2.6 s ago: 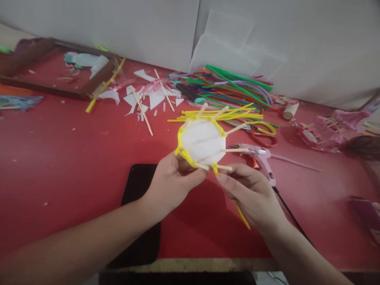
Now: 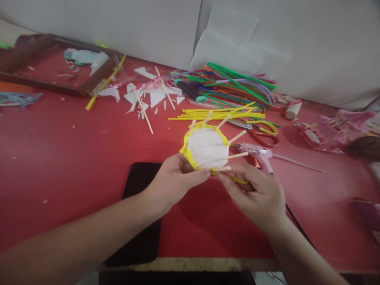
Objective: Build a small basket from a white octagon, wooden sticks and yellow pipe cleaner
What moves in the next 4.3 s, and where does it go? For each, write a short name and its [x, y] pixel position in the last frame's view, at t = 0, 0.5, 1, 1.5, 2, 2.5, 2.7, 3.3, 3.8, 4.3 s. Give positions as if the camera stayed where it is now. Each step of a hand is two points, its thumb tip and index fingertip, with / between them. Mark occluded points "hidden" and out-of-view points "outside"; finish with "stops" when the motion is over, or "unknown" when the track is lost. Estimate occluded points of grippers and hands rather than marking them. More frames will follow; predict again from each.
white octagon basket with wooden sticks and yellow rim: [207, 147] [213, 153] [211, 152] [213, 154] [218, 146] [217, 144] [217, 143] [216, 147] [215, 146] [218, 143]
yellow pipe cleaner: [235, 179] [218, 177] [223, 175] hidden hidden hidden hidden hidden hidden hidden
left hand: [217, 172]/[215, 156] [219, 172]/[218, 163] [217, 172]/[214, 162] [221, 176]/[216, 165] [222, 176]/[217, 155] [219, 172]/[212, 157] [219, 172]/[211, 154] [215, 168]/[210, 160] stops
right hand: [222, 175]/[216, 172] [228, 178]/[214, 180] [231, 175]/[223, 178] [231, 173]/[226, 163] [227, 170]/[227, 162] [229, 170]/[223, 161] [228, 171]/[222, 162] [230, 171]/[224, 168] [226, 173]/[225, 169] [224, 170]/[223, 173]

